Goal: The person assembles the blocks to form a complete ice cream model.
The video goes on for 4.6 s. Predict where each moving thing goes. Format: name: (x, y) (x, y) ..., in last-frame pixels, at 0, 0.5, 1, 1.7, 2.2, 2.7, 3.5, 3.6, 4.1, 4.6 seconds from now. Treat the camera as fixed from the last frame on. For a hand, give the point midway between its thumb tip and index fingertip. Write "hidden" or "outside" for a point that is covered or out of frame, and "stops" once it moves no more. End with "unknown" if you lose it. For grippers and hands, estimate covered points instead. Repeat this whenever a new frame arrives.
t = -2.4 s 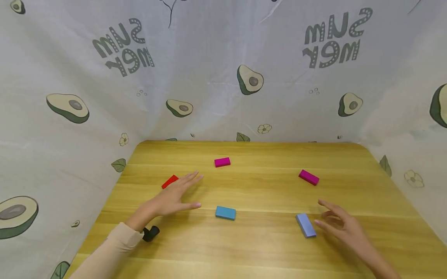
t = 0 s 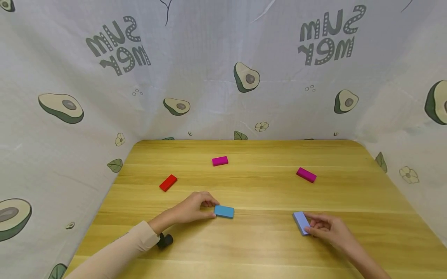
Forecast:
teal blue block: (224, 212) (225, 211) (225, 209) (229, 208) (231, 207) (233, 206) (236, 206) stops
pale lavender block: (302, 223) (300, 224) (295, 225) (287, 226) (280, 225) (275, 225) (271, 226) (270, 226) (265, 226) (261, 225)
left hand: (226, 212) (226, 212) (227, 211) (230, 210) (232, 209) (235, 208) (237, 208) stops
right hand: (315, 224) (313, 225) (308, 226) (299, 226) (291, 226) (287, 225) (282, 226) (282, 226) (277, 226) (272, 225)

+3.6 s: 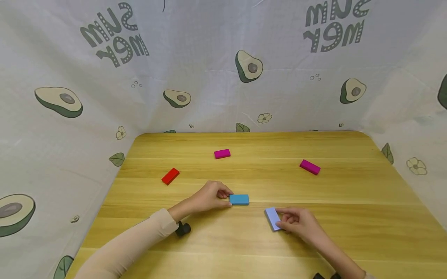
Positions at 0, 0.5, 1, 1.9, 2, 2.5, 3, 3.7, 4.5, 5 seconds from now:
pale lavender block: (273, 219) (268, 219) (264, 219) (253, 218) (252, 218) (247, 216) (244, 214) stops
right hand: (285, 219) (280, 220) (275, 219) (263, 218) (262, 218) (258, 217) (255, 215) stops

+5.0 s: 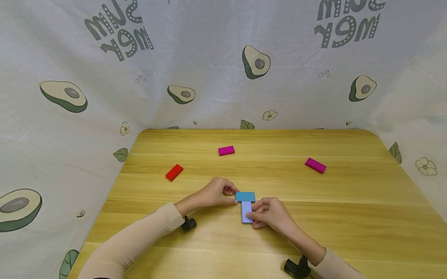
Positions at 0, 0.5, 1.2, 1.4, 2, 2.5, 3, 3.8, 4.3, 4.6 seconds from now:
right hand: (257, 214) (264, 206) (286, 182) (293, 176) (311, 164) (324, 160) (332, 162) (332, 167) stops

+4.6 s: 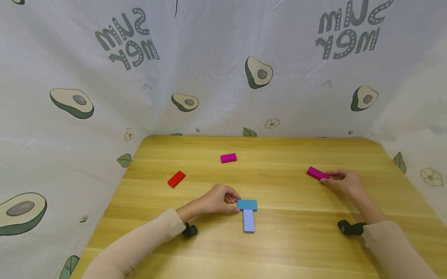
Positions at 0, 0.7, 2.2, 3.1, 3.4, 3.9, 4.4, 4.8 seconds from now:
magenta block: (317, 174) (312, 175) (290, 177) (283, 178) (280, 179) (275, 180) (271, 182) (268, 182)
right hand: (334, 178) (327, 178) (305, 181) (298, 181) (295, 181) (290, 183) (286, 184) (283, 185)

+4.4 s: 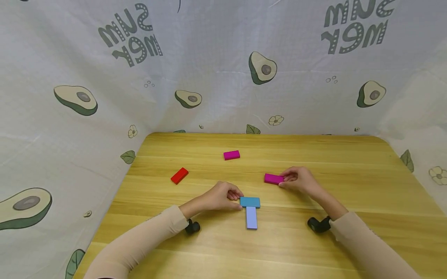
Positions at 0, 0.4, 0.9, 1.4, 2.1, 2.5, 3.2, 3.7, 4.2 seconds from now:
magenta block: (275, 179) (272, 180) (268, 182) (263, 185) (260, 188) (259, 191) (256, 193) stops
right hand: (289, 182) (287, 182) (283, 184) (278, 188) (276, 191) (274, 193) (271, 194) stops

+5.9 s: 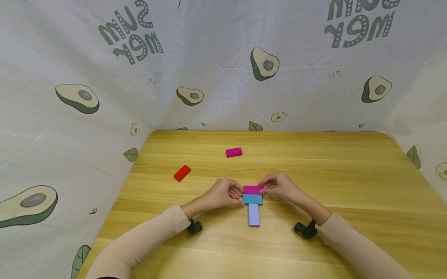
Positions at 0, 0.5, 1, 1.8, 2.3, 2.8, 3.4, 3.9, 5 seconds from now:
left hand: (253, 201) (252, 201) (252, 201) (253, 201) (253, 196) (246, 185) (228, 172) (210, 166) (185, 173)

